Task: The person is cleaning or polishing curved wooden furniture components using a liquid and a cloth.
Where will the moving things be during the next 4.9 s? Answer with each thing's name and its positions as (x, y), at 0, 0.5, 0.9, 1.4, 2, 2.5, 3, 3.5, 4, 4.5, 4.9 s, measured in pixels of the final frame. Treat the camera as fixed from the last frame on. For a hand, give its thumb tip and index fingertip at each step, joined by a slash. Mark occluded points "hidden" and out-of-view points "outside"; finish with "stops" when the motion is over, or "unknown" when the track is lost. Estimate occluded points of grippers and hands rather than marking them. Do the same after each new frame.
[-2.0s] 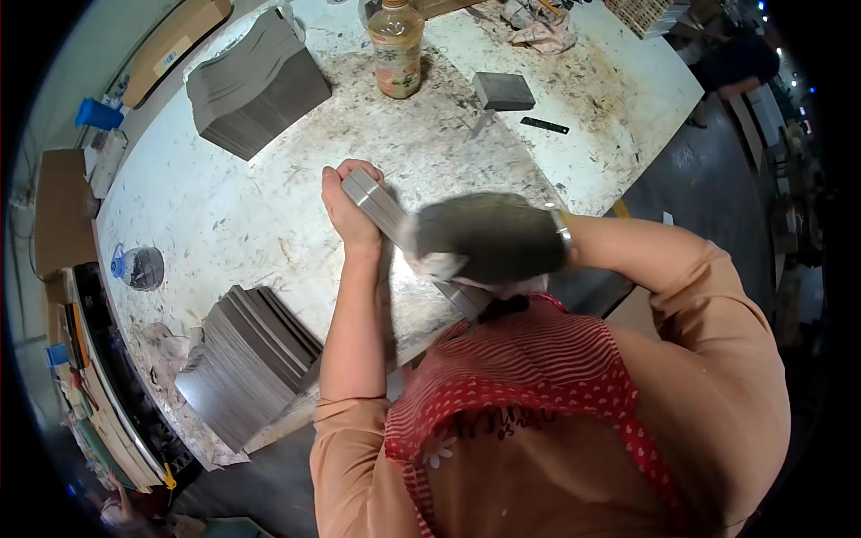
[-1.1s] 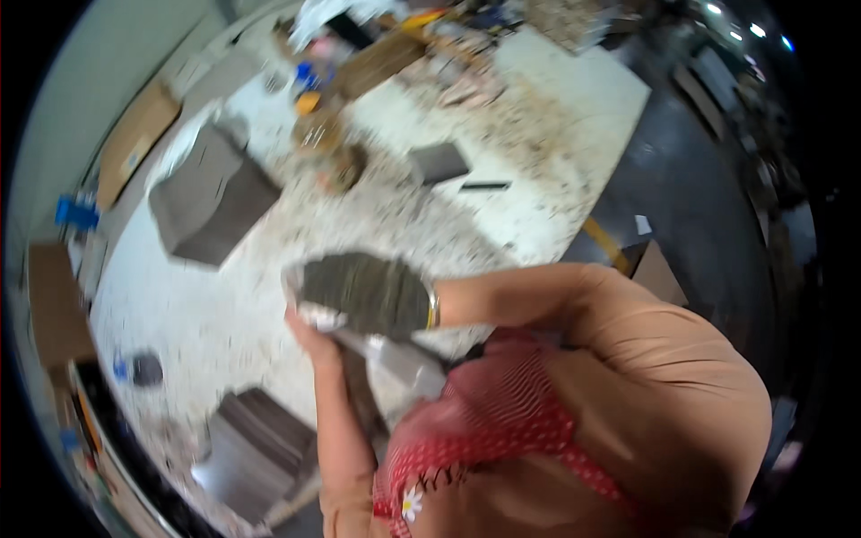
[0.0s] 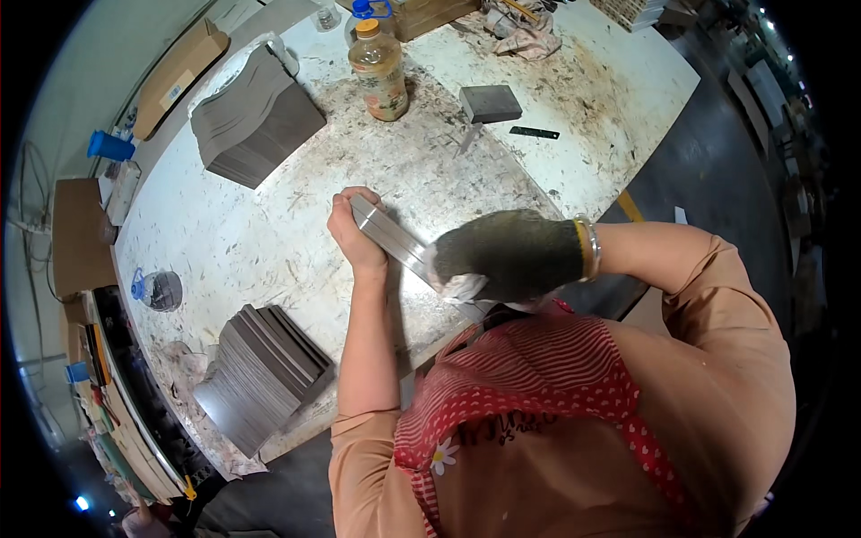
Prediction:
stained white cloth: (457, 284) (507, 292) (462, 207) (460, 158) (474, 147) (489, 150) (483, 156) (473, 150) (429, 139) (350, 195) (440, 229)
orange-capped plastic bottle: (379, 73) (379, 73) (379, 73) (379, 73) (411, 73) (390, 106) (393, 107) (367, 80) (359, 79) stops
bunch of curved gray wooden panels: (409, 250) (409, 264) (403, 251) (408, 247) (408, 247) (408, 247) (408, 247) (408, 247) (403, 247) (427, 262) (409, 239)
left hand: (335, 195)/(371, 199) (325, 200)/(359, 199) (318, 188)/(348, 183) (354, 80)/(321, 69) (410, 107)/(401, 64) (388, 117)/(427, 87) (392, 116)/(428, 90) (370, 98)/(356, 69) (300, 168)/(333, 164) (330, 198)/(351, 192) (320, 182)/(358, 178)
right hand: (467, 292)/(452, 282) (490, 287)/(474, 275) (477, 161)/(450, 160) (483, 126)/(454, 121) (504, 102)/(475, 100) (531, 99)/(483, 105) (512, 109)/(482, 110) (511, 112)/(473, 114) (436, 141)/(420, 123) (408, 236)/(379, 232) (410, 218)/(393, 206)

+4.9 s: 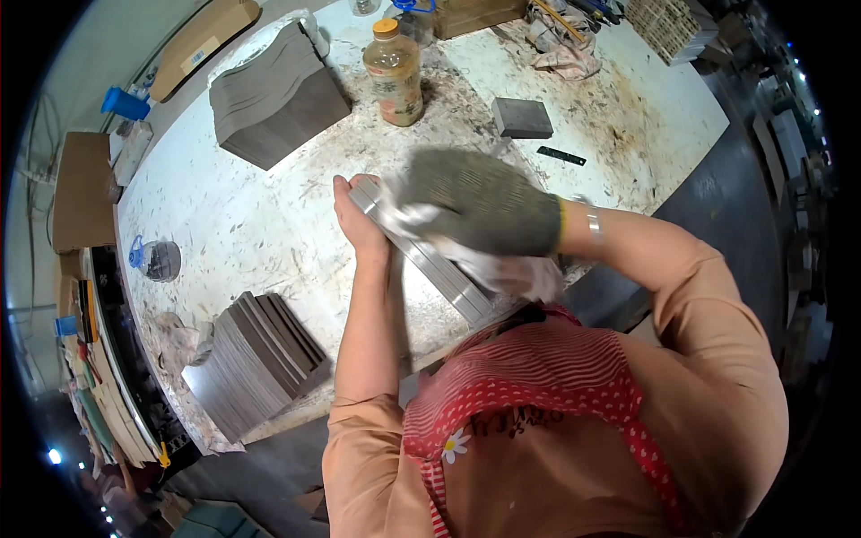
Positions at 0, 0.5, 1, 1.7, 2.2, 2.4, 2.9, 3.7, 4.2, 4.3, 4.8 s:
stained white cloth: (457, 250) (424, 248) (459, 273) (466, 260) (467, 286) (473, 298) (479, 228) (468, 260) (521, 298) (496, 312) (465, 270)
bunch of curved gray wooden panels: (422, 252) (414, 248) (414, 240) (419, 245) (386, 203) (394, 214) (416, 235) (414, 232) (407, 244) stops
left hand: (339, 179)/(378, 180) (342, 169)/(382, 175) (345, 168)/(383, 174) (331, 156)/(376, 161) (333, 154)/(379, 166) (332, 156)/(378, 167) (334, 149)/(377, 162) (344, 155)/(390, 169) (317, 173)/(359, 179) stops
right hand: (429, 234)/(413, 219) (435, 265)/(404, 239) (439, 249)/(409, 230) (424, 230)/(405, 214) (431, 269)/(400, 238) (449, 281)/(426, 255) (458, 224)/(429, 202) (476, 316)/(449, 298) (510, 300)/(493, 284) (474, 294)/(465, 279) (476, 317)/(468, 296)

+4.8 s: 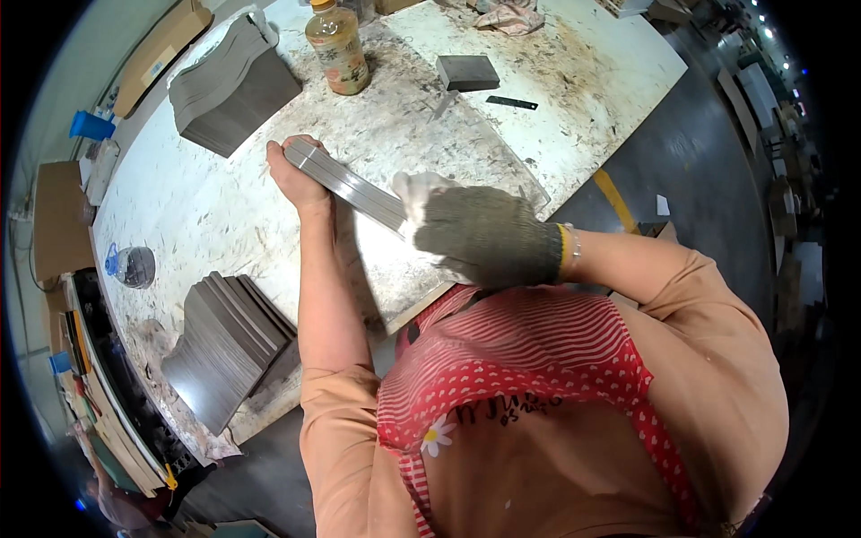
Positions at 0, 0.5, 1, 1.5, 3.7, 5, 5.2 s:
stained white cloth: (420, 204) (433, 195) (477, 235) (452, 193) (443, 148) (411, 202) (451, 150)
bunch of curved gray wooden panels: (357, 191) (360, 193) (377, 201) (381, 232) (220, 356) (173, 397) (173, 397)
left hand: (267, 147)/(308, 143) (266, 147)/(308, 144) (296, 219)/(292, 202) (365, 281)/(339, 268) (149, 427)/(136, 391) (197, 143)/(158, 130) (206, 145)/(177, 126)
right hand: (439, 253)/(428, 232) (449, 258)/(446, 246) (466, 189)/(457, 179) (442, 180)/(432, 155) (464, 97)/(448, 93) (426, 170)/(414, 162) (464, 136)/(449, 114)

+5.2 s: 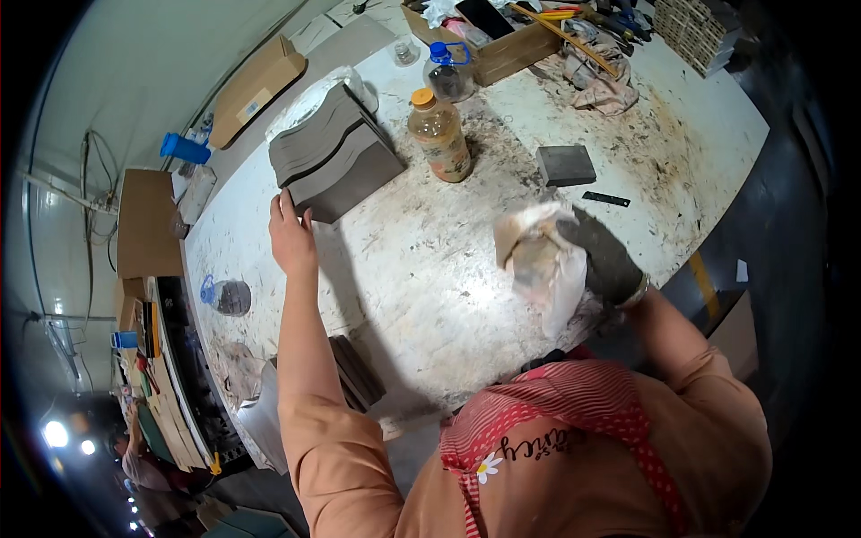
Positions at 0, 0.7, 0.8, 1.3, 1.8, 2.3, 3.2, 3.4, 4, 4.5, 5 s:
stained white cloth: (542, 262) (531, 271) (531, 273) (550, 281) (535, 309) (519, 172) (482, 198) (489, 210) (454, 334) (439, 330) (482, 369)
bunch of curved gray wooden panels: (350, 178) (350, 177) (351, 177) (404, 280) (477, 306) (479, 307) (497, 297) (501, 305) (476, 333) (476, 331) (456, 320)
left hand: (310, 212)/(281, 191) (314, 211)/(293, 198) (316, 213)/(295, 199) (349, 279)/(352, 252) (424, 290)/(444, 241) (423, 273)/(438, 234) (440, 162)/(454, 155) (429, 224)/(435, 231) (395, 260)/(437, 267) (399, 259)/(434, 271) (394, 260)/(436, 275)
right hand: (556, 251)/(545, 225) (546, 227)/(525, 228) (548, 232)/(528, 233) (554, 268)/(531, 257) (527, 275)/(502, 265) (543, 136)/(515, 117) (504, 194)/(480, 180) (515, 204)/(484, 198) (480, 335)/(462, 303) (463, 331)/(445, 307) (485, 360)/(464, 335)

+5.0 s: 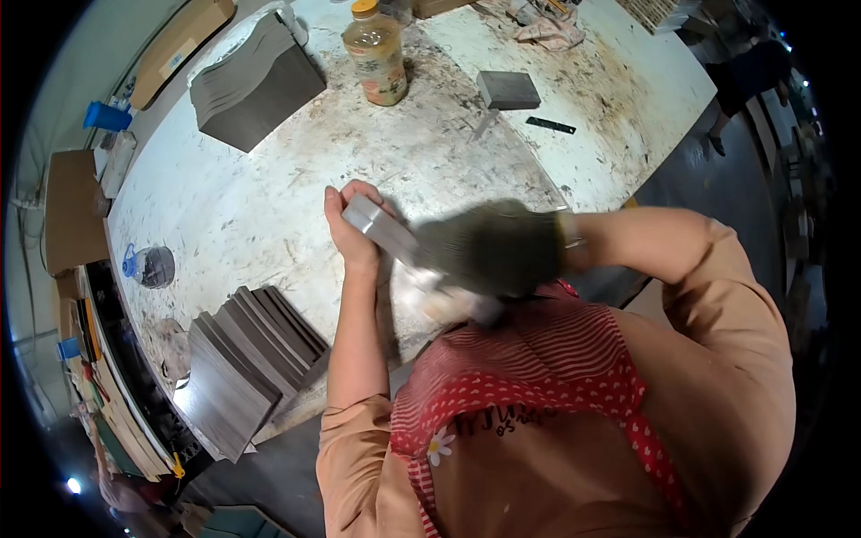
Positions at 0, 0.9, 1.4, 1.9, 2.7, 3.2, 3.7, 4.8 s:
stained white cloth: (441, 299) (408, 257) (430, 259) (409, 255) (433, 268) (483, 272) (466, 183) (467, 163)
orange-capped plastic bottle: (375, 54) (375, 54) (375, 54) (375, 54) (375, 54) (375, 54) (375, 54) (377, 116)
bunch of curved gray wooden panels: (404, 246) (426, 291) (432, 288) (432, 293) (433, 290) (420, 277) (413, 274) (413, 274)
left hand: (328, 182)/(377, 197) (329, 208)/(360, 217) (333, 201)/(366, 207) (329, 202)/(361, 205) (339, 199)/(366, 198) (333, 205)/(365, 209) (348, 82)/(318, 70) (393, 132)/(414, 87)
right hand: (444, 287)/(416, 260) (418, 263)/(401, 211) (436, 265)/(408, 244) (412, 265)/(384, 236) (439, 252)/(411, 230) (471, 268)/(435, 247) (475, 136)/(447, 139) (470, 115)/(451, 105)

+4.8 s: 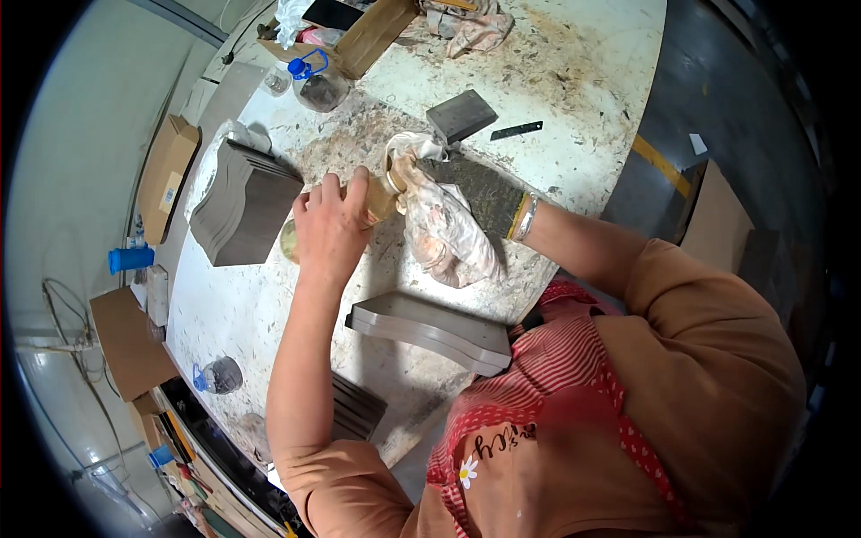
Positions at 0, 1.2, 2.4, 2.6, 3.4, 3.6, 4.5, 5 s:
stained white cloth: (441, 215) (444, 215) (504, 317) (430, 302) (454, 312) (500, 307) (532, 313) (528, 340)
orange-capped plastic bottle: (343, 213) (345, 160) (340, 166) stops
bunch of curved gray wooden panels: (430, 331) (430, 331) (431, 320) (436, 321) (433, 324) (421, 317) (419, 310) (424, 307)
left hand: (364, 218)/(360, 174) (353, 176)/(325, 134) (332, 297)/(367, 291) (330, 297)/(362, 283) (323, 301)/(355, 285) (322, 301)/(354, 287) (322, 298)/(353, 283) (327, 297)/(359, 281)
right hand: (424, 171)/(404, 167) (447, 155)/(416, 163) (471, 325)/(444, 312) (405, 303)/(383, 268) (412, 317)/(401, 301) (442, 323)/(427, 301) (484, 319)/(467, 309) (551, 350)/(488, 329)

